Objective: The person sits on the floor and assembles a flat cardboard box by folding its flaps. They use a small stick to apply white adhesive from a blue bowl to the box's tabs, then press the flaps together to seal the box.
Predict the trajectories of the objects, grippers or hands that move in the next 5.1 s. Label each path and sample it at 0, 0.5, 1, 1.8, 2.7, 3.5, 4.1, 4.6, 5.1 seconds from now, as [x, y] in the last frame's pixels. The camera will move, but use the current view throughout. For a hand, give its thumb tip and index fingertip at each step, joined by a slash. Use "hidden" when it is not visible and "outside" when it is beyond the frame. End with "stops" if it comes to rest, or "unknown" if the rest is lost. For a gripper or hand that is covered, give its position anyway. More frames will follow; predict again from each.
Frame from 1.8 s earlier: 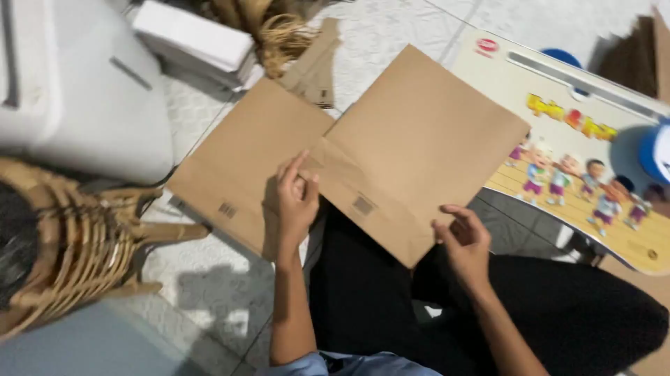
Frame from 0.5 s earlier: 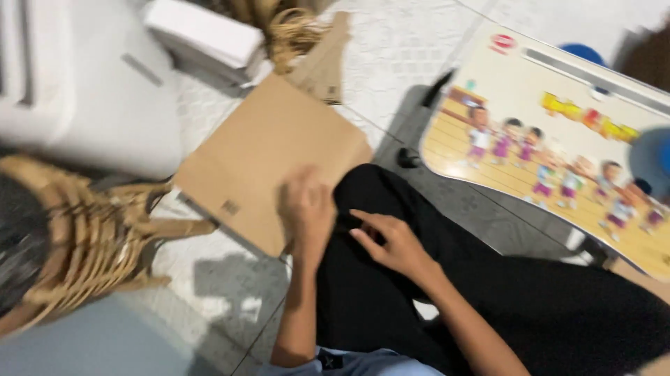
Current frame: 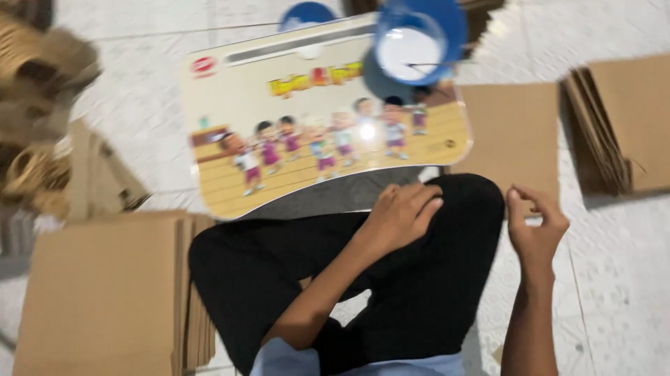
flat brown paper bag: [508, 148] [508, 148] [508, 148] [494, 127] [528, 116] outside [365, 4] [529, 60] outside
left hand: [438, 203]/[439, 193] [433, 143]/[431, 152] [447, 147]/[425, 141] [444, 147]/[422, 145] [443, 143]/[444, 153] [508, 134]/[486, 95] [279, 135]/[235, 107] [420, 167]/[372, 118] [585, 119]/[574, 88]
right hand: [515, 194]/[514, 191] [521, 180]/[537, 177] [520, 176]/[548, 173] [538, 179]/[557, 173] [589, 173]/[608, 165] outside [484, 107]/[520, 73] unknown

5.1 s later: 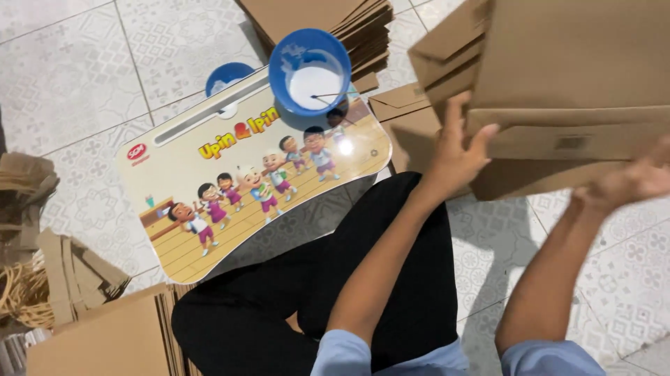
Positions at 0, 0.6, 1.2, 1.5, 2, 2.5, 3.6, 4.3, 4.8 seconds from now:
flat brown paper bag: [571, 78] [462, 114] [380, 46] [184, 112] [191, 162] [193, 169] [200, 162] [208, 158] [210, 157]
left hand: [493, 127]/[479, 102] [448, 144]/[440, 124] [302, 144]/[259, 100] [176, 212]/[109, 207] [210, 234]/[188, 226] [182, 253]/[193, 259] [232, 210]/[200, 190] [237, 204]/[205, 182] [238, 206]/[207, 184]
right hand: outside [524, 148]/[537, 142] [498, 94]/[534, 76] [305, 149]/[320, 118] [259, 195]/[262, 174] [267, 220]/[285, 222] [238, 200]/[231, 167] [331, 102]/[343, 91] [327, 90]/[329, 80]

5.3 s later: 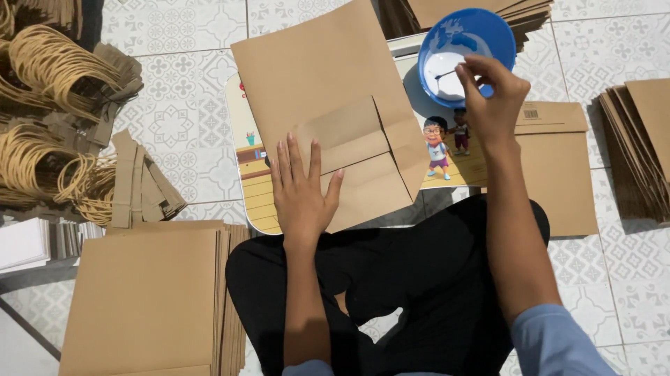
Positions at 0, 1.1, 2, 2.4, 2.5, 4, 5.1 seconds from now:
flat brown paper bag: [330, 115] [326, 113] [326, 113] [327, 115] [328, 117] [329, 115] [298, 114]
thin glue stick: [461, 71] [494, 67] [496, 68] [493, 69] [491, 67] [496, 69] [463, 90]
left hand: [339, 172]/[315, 139] [338, 171]/[315, 139] [339, 171]/[316, 138] [339, 171]/[315, 139] [339, 171]/[315, 139] [334, 179]/[313, 144] [329, 189]/[309, 151]
right hand: [457, 66]/[462, 59] [511, 58]/[523, 59] [512, 59]/[523, 60] [511, 59]/[520, 60] [516, 57]/[528, 59] [513, 61]/[521, 63] [508, 78]/[500, 81]

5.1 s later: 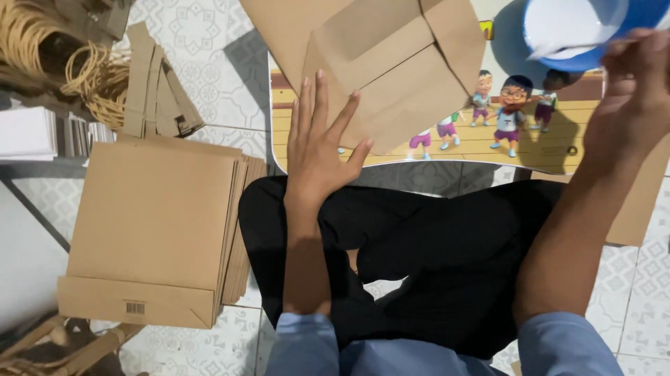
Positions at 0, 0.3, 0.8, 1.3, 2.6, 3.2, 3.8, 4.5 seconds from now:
flat brown paper bag: [356, 37] [354, 39] [348, 27] [343, 24] [341, 15] [346, 10] [350, 7] [344, 12]
thin glue stick: [578, 45] [462, 95] [430, 114] [428, 113] [442, 102] [460, 92] [495, 71] [429, 107]
right hand: [653, 38]/[635, 41] [492, 75]/[502, 69] [439, 96]/[452, 84] [439, 96]/[448, 82] [456, 86]/[468, 75] [470, 78]/[479, 68] [516, 54]/[526, 48] [432, 93]/[439, 77]

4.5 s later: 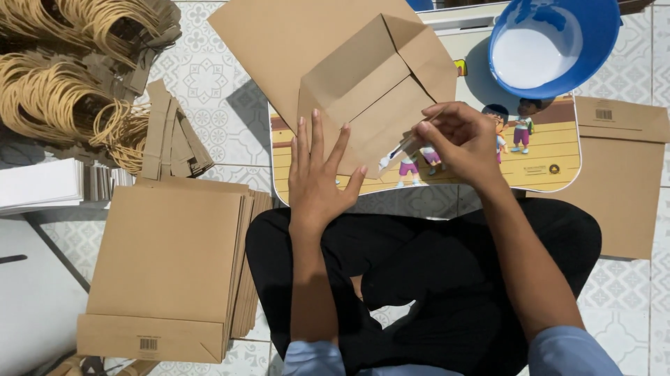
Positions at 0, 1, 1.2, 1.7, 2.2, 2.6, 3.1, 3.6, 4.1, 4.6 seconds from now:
thin glue stick: [414, 138] [445, 117] [460, 108] [442, 121] [470, 103] [563, 68] [573, 66] [581, 61] [599, 60] [475, 115]
left hand: [366, 170]/[348, 127] [366, 170]/[349, 126] [362, 166]/[350, 123] [365, 169]/[349, 125] [362, 165]/[350, 122] [357, 182]/[349, 137] [419, 176]/[388, 126] [404, 171]/[385, 136] [393, 178]/[375, 149] [392, 181]/[376, 152]
right hand: [415, 126]/[420, 111] [456, 101]/[462, 86] [475, 91]/[483, 79] [450, 107]/[456, 89] [483, 89]/[492, 74] [603, 54]/[617, 52] [589, 57]/[596, 60] [625, 48]/[636, 56] [655, 49]/[668, 56] [486, 96]/[496, 76]

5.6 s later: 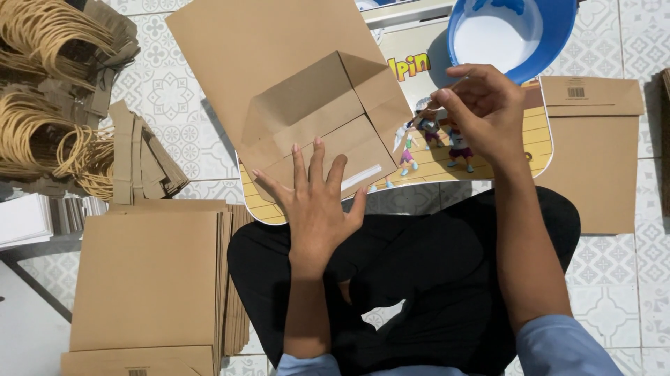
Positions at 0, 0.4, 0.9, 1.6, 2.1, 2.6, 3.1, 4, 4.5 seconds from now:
flat brown paper bag: [290, 84] [291, 83] [291, 84] [290, 84] [293, 82] [298, 85] [319, 107] [316, 110] [309, 119]
thin glue stick: [431, 109] [427, 117] [433, 103] [439, 98] [531, 49] [544, 44] [535, 49] [553, 42] [425, 85]
left hand: [363, 188]/[343, 158] [362, 187]/[344, 157] [362, 188]/[343, 157] [362, 188]/[344, 156] [364, 186]/[344, 157] [367, 191]/[347, 161] [378, 211]/[348, 170] [330, 168]/[325, 150] [328, 169]/[326, 141]
right hand: [438, 94]/[445, 73] [435, 99]/[444, 77] [442, 89]/[452, 71] [453, 82]/[464, 67] [566, 36]/[585, 40] [586, 32]/[604, 38] [564, 36]/[581, 38] [603, 32]/[622, 37] [451, 73]/[466, 72]

